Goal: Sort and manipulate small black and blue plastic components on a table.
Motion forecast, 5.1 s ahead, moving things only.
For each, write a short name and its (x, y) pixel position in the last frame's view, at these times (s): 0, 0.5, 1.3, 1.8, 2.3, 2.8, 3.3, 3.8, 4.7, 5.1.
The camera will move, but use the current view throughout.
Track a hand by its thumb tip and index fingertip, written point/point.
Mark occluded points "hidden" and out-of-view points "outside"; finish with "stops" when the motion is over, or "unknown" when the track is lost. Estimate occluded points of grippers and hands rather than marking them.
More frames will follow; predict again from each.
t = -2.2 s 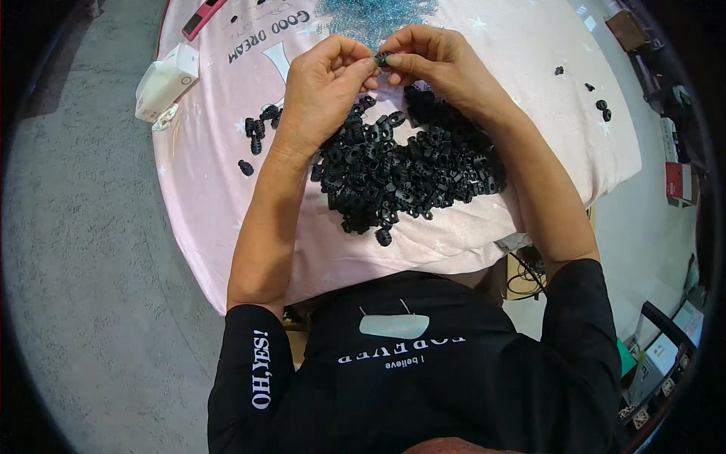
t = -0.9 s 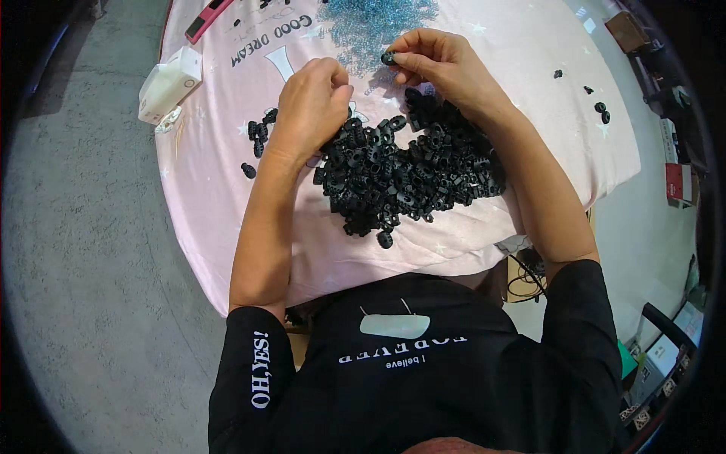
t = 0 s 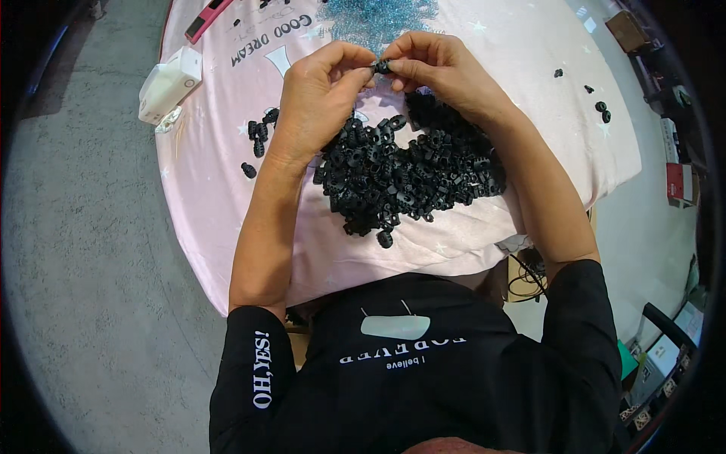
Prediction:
black plastic cord lock body: (382, 66) (382, 66) (384, 65) (385, 59) (385, 78) (386, 79) hidden hidden (221, 143) (221, 143)
black plastic cord lock body: (397, 121) (397, 121) (397, 121) (397, 121) (397, 121) (397, 121) (397, 121) (397, 121) (397, 121) (385, 112)
left hand: (367, 70)/(372, 60) (370, 69)/(375, 64) (372, 71)/(373, 68) (382, 69)/(381, 60) (393, 93)/(399, 65) (404, 92)/(396, 67) (244, 115)/(244, 116) (286, 116)/(283, 118) (374, 97)/(367, 87) (385, 112)/(377, 101)
right hand: (391, 66)/(383, 61) (390, 66)/(382, 64) (389, 67)/(385, 64) (392, 56)/(381, 56) (390, 69)/(372, 48) (392, 75)/(372, 53) (389, 64)/(379, 50) (394, 57)/(386, 52) (407, 48)/(399, 48) (406, 52)/(397, 51)

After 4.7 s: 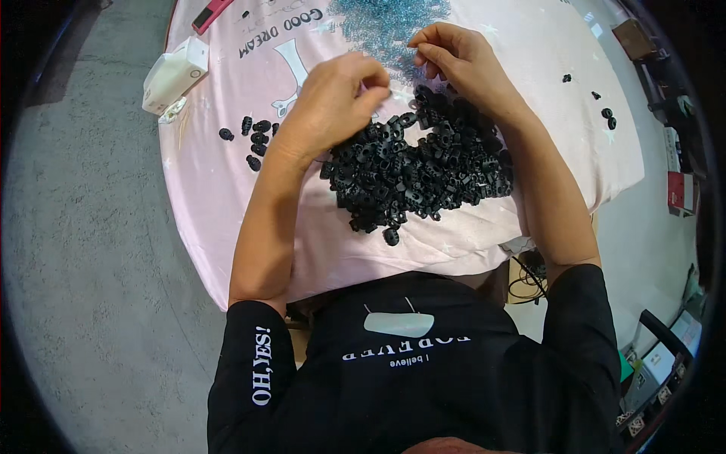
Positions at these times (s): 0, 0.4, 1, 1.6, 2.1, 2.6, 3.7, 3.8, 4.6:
black plastic cord lock body: (407, 119) (395, 109) (394, 71) (406, 50) (380, 114) (379, 114) hidden hidden (389, 76)
left hand: (385, 94)/(378, 84) (396, 109)/(388, 98) (382, 77)/(382, 67) (373, 79)/(373, 73) (367, 77)/(363, 72) (359, 69)/(364, 64) unknown
right hand: (420, 47)/(411, 46) (418, 51)/(410, 49) (404, 75)/(395, 64) (413, 55)/(407, 48) (407, 75)/(401, 69) (395, 119)/(375, 106) (393, 126)/(380, 118) (392, 125)/(380, 117) (395, 79)/(382, 73)

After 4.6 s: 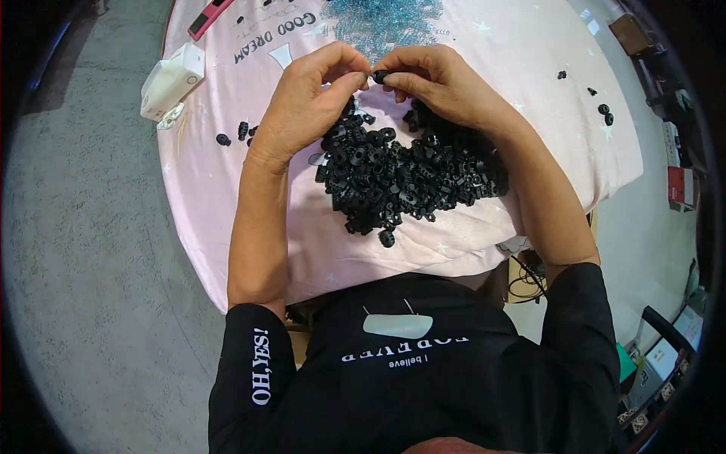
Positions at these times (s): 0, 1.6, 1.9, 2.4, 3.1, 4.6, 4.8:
black plastic cord lock body: (381, 77) (390, 64) (392, 66) (391, 66) (387, 71) stops
small black plastic plunger: hidden (371, 117) (370, 99) (368, 69) (380, 73) hidden hidden
left hand: (361, 78)/(365, 72) (367, 116)/(368, 109) (372, 116)/(374, 107) (363, 69)/(370, 64) (370, 71)/(375, 68) (375, 80)/(377, 79) (371, 80)/(372, 80)
right hand: (387, 80)/(374, 75) (397, 68)/(386, 65) (400, 69)/(389, 66) (398, 66)/(389, 65) (393, 72)/(385, 74) stops

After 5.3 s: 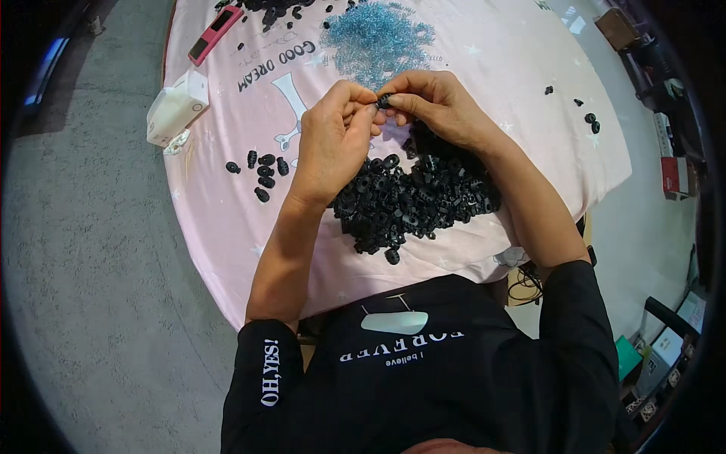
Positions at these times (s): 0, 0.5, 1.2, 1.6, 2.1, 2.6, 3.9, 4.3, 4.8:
black plastic cord lock body: (385, 101) (385, 104) (382, 109) (385, 101) (383, 116) (383, 116) (260, 146) stops
black plastic cord lock body: (391, 161) (391, 161) (391, 161) (391, 161) (391, 161) (391, 161) (386, 146) (380, 111) (406, 73)
left hand: (368, 106)/(373, 103) (371, 108)/(374, 111) (367, 111)/(371, 111) (381, 111)/(377, 102) (391, 132)/(391, 103) (394, 130)/(394, 101) (384, 144)/(381, 138) (380, 114)/(377, 103) (370, 111)/(381, 102)
right hand: (391, 99)/(378, 100) (391, 100)/(380, 104) (388, 106)/(380, 107) (393, 95)/(378, 95) (387, 106)/(370, 82) (390, 107)/(375, 84) (408, 79)/(398, 79) (390, 105)/(385, 99) (411, 69)/(398, 68)

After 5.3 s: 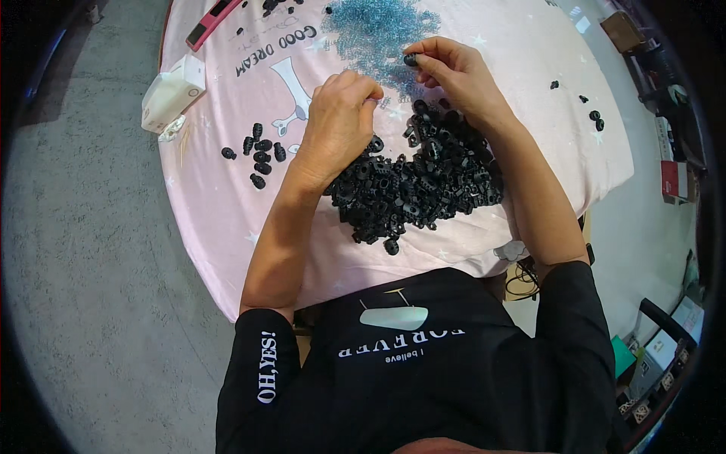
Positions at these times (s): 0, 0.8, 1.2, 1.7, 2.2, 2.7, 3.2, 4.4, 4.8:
black plastic cord lock body: (411, 59) hidden hidden hidden hidden hidden hidden (399, 79) (404, 73)
small blue metal spring: (382, 101) (384, 91) (388, 87) (387, 87) (388, 91) (389, 90) (378, 83) (387, 85) (385, 86)
left hand: (372, 100)/(374, 95) (378, 91)/(377, 84) (381, 85)/(383, 75) (380, 87)/(383, 76) (380, 90)/(386, 78) (385, 97)/(387, 91) (372, 84)/(373, 79) (379, 90)/(381, 84) (378, 89)/(380, 82)
right hand: (416, 59)/(404, 54) (404, 84)/(402, 83) (398, 89)/(394, 88) (400, 89)/(397, 91) (399, 92)/(398, 93) (399, 91)/(396, 93) (399, 89)/(397, 88) (405, 76)/(393, 70) (404, 83)/(394, 68)

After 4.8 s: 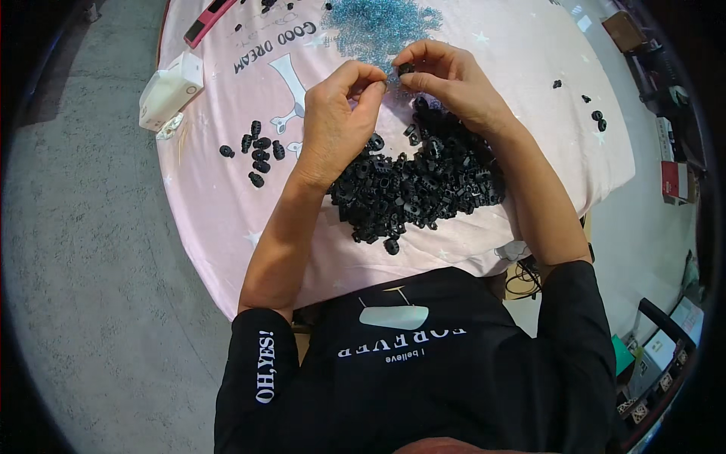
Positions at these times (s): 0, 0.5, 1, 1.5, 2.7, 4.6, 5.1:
black plastic cord lock body: (405, 70) (395, 79) (393, 81) (405, 61) (400, 74) (390, 86) (397, 77)
left hand: (378, 86)/(381, 79) (375, 81)/(376, 74) (382, 87)/(383, 80) (386, 90)/(387, 87) (377, 89)/(374, 84) (381, 90)/(382, 88) (396, 89)/(387, 78)
right hand: (405, 81)/(395, 65) (400, 87)/(391, 73) (402, 83)/(386, 72) (413, 59)/(397, 52) (406, 71)/(394, 68) (396, 84)/(391, 84) (403, 73)/(390, 72)

